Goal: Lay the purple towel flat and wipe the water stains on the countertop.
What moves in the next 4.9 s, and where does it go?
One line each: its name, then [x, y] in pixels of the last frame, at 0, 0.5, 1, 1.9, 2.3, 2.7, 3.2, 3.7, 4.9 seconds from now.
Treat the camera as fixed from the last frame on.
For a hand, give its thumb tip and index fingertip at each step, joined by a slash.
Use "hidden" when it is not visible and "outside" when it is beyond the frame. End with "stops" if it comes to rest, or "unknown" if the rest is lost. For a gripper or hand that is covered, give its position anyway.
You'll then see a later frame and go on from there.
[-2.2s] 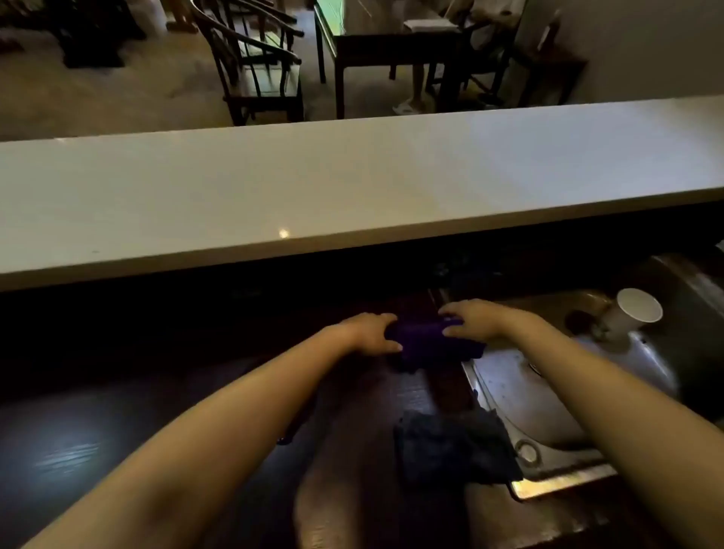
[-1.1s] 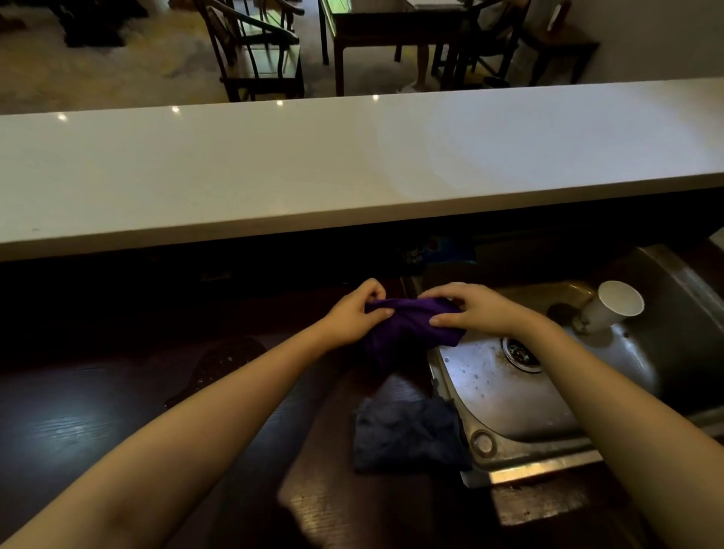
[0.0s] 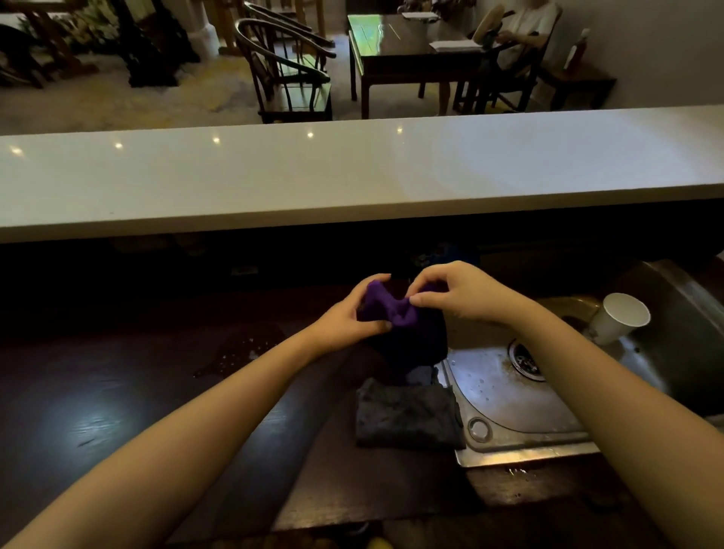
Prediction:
purple towel: [405, 325] [353, 311] [337, 302] [312, 356] [303, 358] [286, 358] [255, 337] [222, 351] [247, 352]
left hand: [392, 326]/[391, 282] [336, 301]/[335, 277] [305, 296]/[300, 273] [221, 350]/[227, 333] [150, 380]/[141, 355] [150, 379]/[141, 355] [148, 378]/[141, 354] [144, 378]/[141, 355] [133, 386]/[127, 359]
right hand: [410, 296]/[404, 295] [391, 295]/[392, 286] [380, 261]/[366, 262] [315, 376]/[327, 352] [273, 390]/[290, 342] [249, 380]/[269, 344] [224, 336]/[239, 319] [189, 371]/[200, 340] [224, 372]/[233, 339]

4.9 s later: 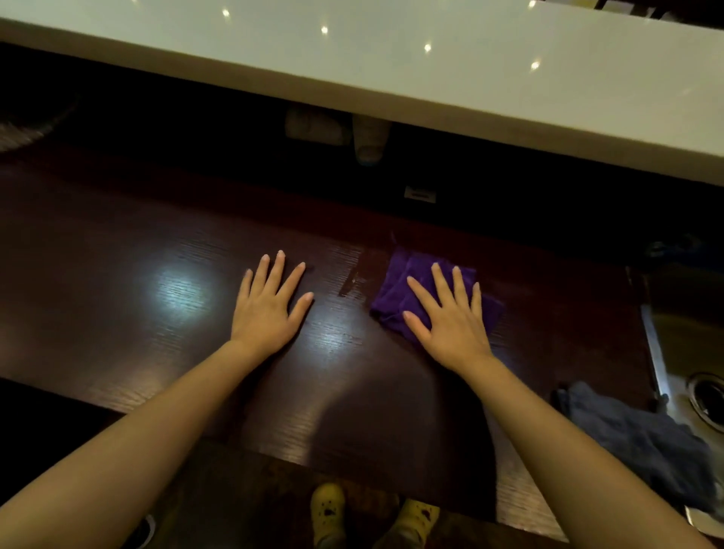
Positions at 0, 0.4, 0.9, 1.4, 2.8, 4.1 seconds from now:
purple towel: [432, 297] [370, 257] [465, 294] [396, 340] [395, 381] [264, 341]
left hand: [309, 295]/[298, 260] [298, 290]/[290, 261] [300, 290]/[291, 259] [298, 290]/[290, 258] [269, 310]/[263, 276] [188, 343]/[186, 304]
right hand: [407, 312]/[413, 275] [343, 277]/[346, 246] [445, 314]/[442, 284] [373, 365]/[379, 325] [367, 421]/[365, 372] [235, 371]/[240, 330]

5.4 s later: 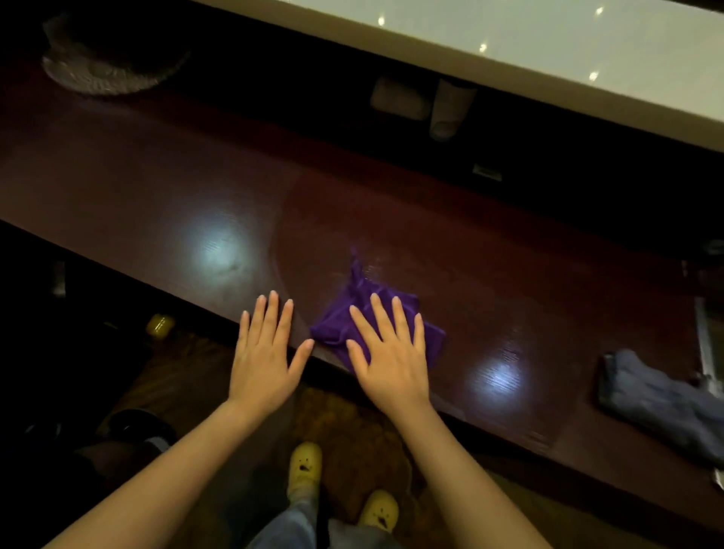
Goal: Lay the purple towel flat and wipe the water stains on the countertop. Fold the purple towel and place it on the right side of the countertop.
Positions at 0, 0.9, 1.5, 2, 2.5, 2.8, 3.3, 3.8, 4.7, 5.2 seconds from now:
purple towel: [376, 326] [539, 382] [515, 342] [405, 333] [293, 238] [287, 258] [395, 332] [542, 397] [638, 372] [715, 311]
left hand: [308, 337]/[285, 300] [414, 377]/[414, 340] [415, 379]/[416, 343] [319, 335]/[313, 300] [231, 287]/[226, 262] [228, 283]/[224, 261] [369, 311]/[372, 276] [511, 374]/[507, 337] [618, 351]/[632, 318] outside
right hand: [351, 342]/[357, 307] [511, 391]/[523, 359] [488, 348]/[498, 318] [379, 355]/[385, 317] [265, 252]/[275, 226] [260, 276]/[269, 248] [366, 357]/[371, 316] [543, 419]/[558, 369] [671, 376]/[684, 360] outside

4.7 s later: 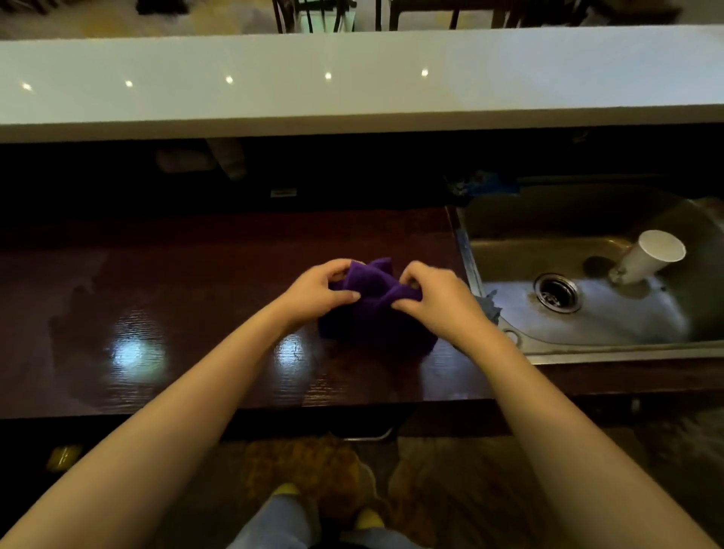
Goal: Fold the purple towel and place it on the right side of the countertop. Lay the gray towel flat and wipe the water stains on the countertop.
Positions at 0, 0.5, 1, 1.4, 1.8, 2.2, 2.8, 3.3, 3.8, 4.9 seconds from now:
purple towel: [377, 308] [400, 246] [451, 203] [456, 212] [469, 184] [491, 187] [505, 170] [493, 150] [466, 238] [447, 248]
gray towel: [484, 308] [484, 308] [484, 308] [484, 308] [484, 308] [484, 308] [484, 308] [484, 308] [484, 308] [452, 306]
left hand: [357, 299]/[365, 270] [402, 229]/[415, 211] [421, 195]/[435, 183] [443, 213]/[444, 202] [472, 169]/[476, 158] [490, 146]/[492, 154] [487, 113]/[482, 129] [470, 71]/[475, 37] [433, 224]/[434, 215] [435, 301]/[425, 282]
right hand: [391, 301]/[400, 286] [420, 228]/[414, 210] [471, 195]/[467, 194] [482, 175]/[473, 171] [495, 135]/[483, 137] [516, 116]/[505, 122] [565, 84]/[570, 93] [570, 54]/[572, 35] [515, 211]/[512, 212] [471, 298]/[463, 290]

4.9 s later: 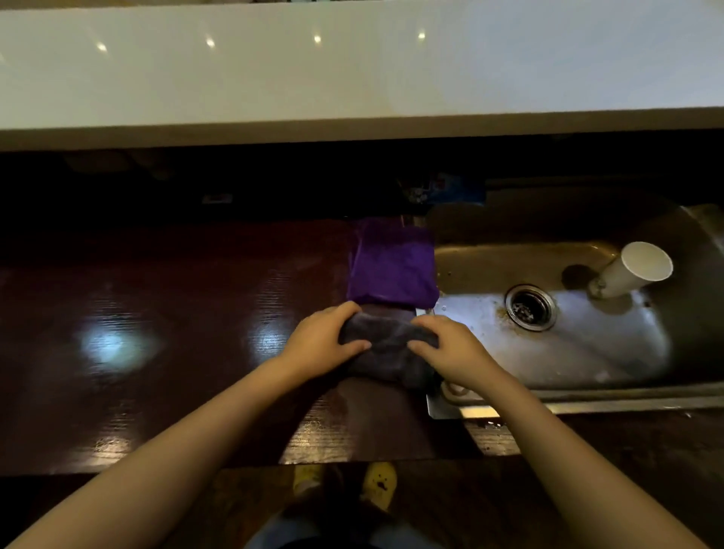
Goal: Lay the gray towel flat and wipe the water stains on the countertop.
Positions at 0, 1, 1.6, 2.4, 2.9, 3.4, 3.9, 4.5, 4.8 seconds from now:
gray towel: [388, 349] [288, 308] [271, 287] [282, 395] [293, 391] [294, 370] [300, 276] [292, 335] [326, 405]
left hand: [368, 343]/[361, 317] [259, 307]/[276, 281] [241, 248]/[255, 221] [237, 497]/[264, 446] [210, 372]/[203, 329] stops
right hand: [410, 340]/[404, 327] [345, 248]/[326, 242] [298, 236]/[277, 192] [299, 478]/[305, 451] [252, 395]/[266, 343] [253, 366]/[267, 318] [263, 265]/[273, 232] [257, 330]/[266, 291] [289, 410]/[306, 367]

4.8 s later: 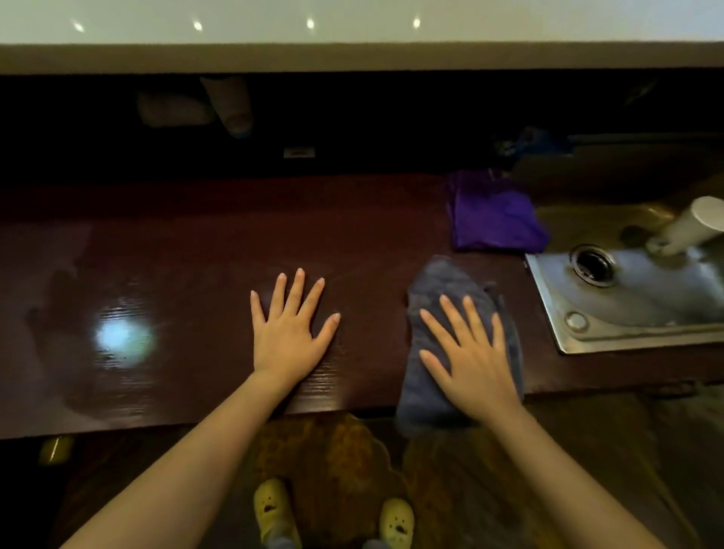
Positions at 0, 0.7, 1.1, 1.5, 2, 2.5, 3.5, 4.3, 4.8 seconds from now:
gray towel: [458, 345] [351, 345] [339, 234] [285, 304] [352, 328] [246, 281] [239, 241] [176, 244] [127, 281]
left hand: [336, 314]/[320, 277] [253, 312]/[247, 273] [228, 308]/[223, 271] [214, 331]/[210, 285] [198, 340]/[197, 298] [132, 332]/[134, 294] [134, 333]/[133, 295] [82, 357]/[83, 318] [75, 362]/[75, 321]
right hand: [424, 351]/[427, 311] [309, 340]/[332, 294] [302, 215]/[324, 185] [252, 301]/[257, 267] [318, 310]/[339, 275] [205, 274]/[218, 236] [200, 228]/[212, 197] [127, 237]/[129, 210] [79, 292]/[65, 268]

